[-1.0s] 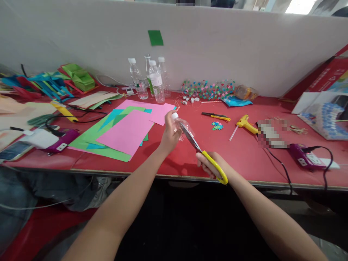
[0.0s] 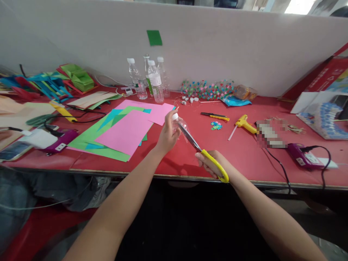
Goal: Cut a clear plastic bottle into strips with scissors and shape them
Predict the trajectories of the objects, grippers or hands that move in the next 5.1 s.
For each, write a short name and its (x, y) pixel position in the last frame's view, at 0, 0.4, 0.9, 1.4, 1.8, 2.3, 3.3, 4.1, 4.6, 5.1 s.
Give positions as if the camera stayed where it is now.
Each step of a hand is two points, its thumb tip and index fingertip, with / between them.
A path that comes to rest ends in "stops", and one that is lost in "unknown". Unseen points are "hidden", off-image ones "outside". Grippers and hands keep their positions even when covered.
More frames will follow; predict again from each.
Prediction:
clear plastic bottle top with white cap: (180, 126) (182, 128) (181, 128) (180, 127) (175, 125) (189, 136) (190, 136) (168, 121) (172, 122) (173, 122)
large yellow-handled scissors: (201, 151) (201, 150) (200, 151) (198, 148) (204, 142) (206, 139) (203, 142) (199, 151) stops
left hand: (182, 128)/(176, 112) (185, 130)/(180, 113) (184, 130)/(180, 113) (183, 127)/(178, 114) (179, 125)/(169, 112) (192, 133)/(187, 121) (197, 136)/(189, 123) (170, 116)/(159, 110) (175, 118)/(164, 108) (175, 118)/(162, 108)
right hand: (192, 152)/(201, 165) (192, 152)/(201, 165) (191, 153)/(201, 165) (191, 150)/(198, 164) (195, 146)/(205, 155) (198, 143)/(205, 149) (198, 146)/(206, 152) (192, 155)/(199, 165) stops

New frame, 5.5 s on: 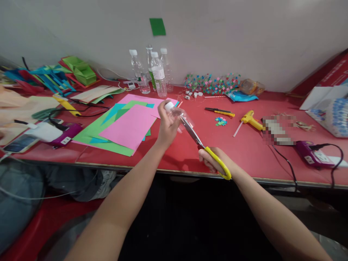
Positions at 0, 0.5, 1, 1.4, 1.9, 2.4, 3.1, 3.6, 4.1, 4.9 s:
clear plastic bottle top with white cap: (179, 117) (180, 118) (181, 119) (183, 120) (182, 121) (183, 121) (183, 122) (182, 121) (181, 122) (194, 130)
large yellow-handled scissors: (203, 147) (204, 146) (204, 146) (206, 147) (206, 147) (208, 147) (206, 146) (205, 146) (204, 146) (218, 134)
left hand: (184, 114)/(171, 101) (183, 118)/(173, 102) (184, 120)/(175, 104) (187, 123)/(179, 106) (188, 124)/(180, 105) (187, 124)/(182, 105) (187, 124)/(183, 107) (185, 123)/(181, 106) (185, 122)/(181, 106) (199, 129)/(188, 116)
right hand: (196, 150)/(203, 161) (195, 151)/(206, 160) (195, 149)/(205, 161) (197, 148)/(206, 160) (198, 148)/(205, 161) (199, 148)/(207, 162) (198, 149)/(207, 163) (197, 149)/(207, 161) (195, 148)/(205, 161) (204, 140)/(210, 145)

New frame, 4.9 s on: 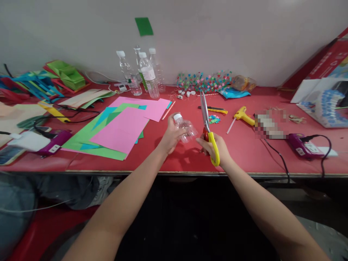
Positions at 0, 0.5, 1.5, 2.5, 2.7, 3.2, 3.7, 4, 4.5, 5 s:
clear plastic bottle top with white cap: (185, 129) (188, 134) (190, 135) (189, 134) (189, 134) (168, 119) stops
large yellow-handled scissors: (209, 132) (205, 135) (203, 137) (201, 135) (200, 136) (201, 143) (198, 147) stops
left hand: (190, 128)/(179, 115) (191, 128)/(187, 118) (194, 131)/(189, 120) (193, 131)/(187, 118) (194, 132)/(187, 122) (170, 113)/(161, 107) stops
right hand: (196, 138)/(203, 143) (198, 141)/(204, 143) (199, 142)/(205, 144) (199, 142)/(205, 143) (198, 142)/(206, 144) (192, 150)/(203, 156) (191, 153)/(199, 161) (191, 151)/(199, 161) stops

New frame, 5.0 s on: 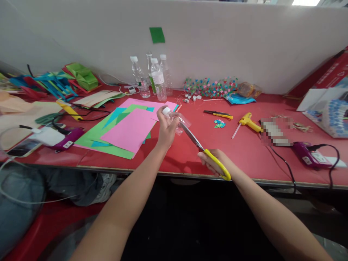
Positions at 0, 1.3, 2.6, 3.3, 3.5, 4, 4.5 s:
clear plastic bottle top with white cap: (177, 120) (183, 123) (184, 125) (170, 119) (186, 128) (196, 136) (197, 137)
large yellow-handled scissors: (203, 149) (203, 149) (206, 148) (207, 146) (212, 136) stops
left hand: (179, 118)/(168, 109) (185, 123)/(176, 110) (185, 128)/(181, 111) (175, 118)/(165, 107) (188, 124)/(181, 111) (196, 132)/(199, 124) (196, 132)/(201, 122)
right hand: (195, 152)/(205, 164) (195, 151)/(205, 163) (198, 152)/(207, 162) (199, 147)/(204, 159) (200, 141)/(208, 149) (205, 140)/(213, 146) (208, 139)/(213, 145)

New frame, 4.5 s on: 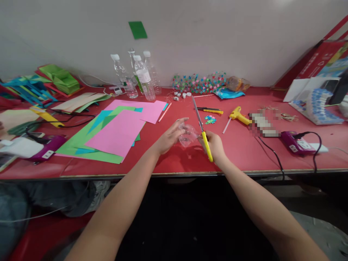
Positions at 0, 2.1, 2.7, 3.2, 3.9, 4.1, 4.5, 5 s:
clear plastic bottle top with white cap: (187, 135) (165, 118) (164, 118) (161, 132) (152, 198) hidden hidden hidden
large yellow-handled scissors: (203, 131) (192, 148) (193, 148) (193, 151) (215, 246) outside hidden hidden
left hand: (185, 130)/(189, 119) (163, 114)/(159, 108) (164, 117)/(155, 102) unknown
right hand: (198, 136)/(204, 141) (185, 154)/(194, 161) (184, 153)/(194, 161) (182, 158)/(197, 163) outside/(212, 254) unknown

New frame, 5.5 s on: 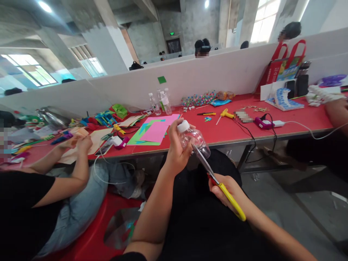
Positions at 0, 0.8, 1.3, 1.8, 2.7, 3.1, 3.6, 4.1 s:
clear plastic bottle top with white cap: (194, 140) (189, 137) (181, 134) (174, 134) (176, 135) (178, 134) (181, 133) (180, 125)
large yellow-handled scissors: (217, 182) (210, 170) (204, 165) (199, 160) (201, 160) (201, 157) (200, 150) (198, 135)
left hand: (194, 143)/(183, 121) (190, 142)/(182, 124) (183, 139)/(174, 123) (174, 137)/(168, 123) (176, 137)/(171, 124) (179, 137)/(174, 123) (185, 140)/(178, 121) (177, 120)/(176, 119)
right hand: (210, 188)/(215, 194) (203, 172)/(209, 182) (198, 166)/(205, 177) (191, 162)/(199, 172) (194, 164)/(201, 173) (194, 160)/(202, 170) (194, 152)/(200, 162) (194, 135)/(197, 145)

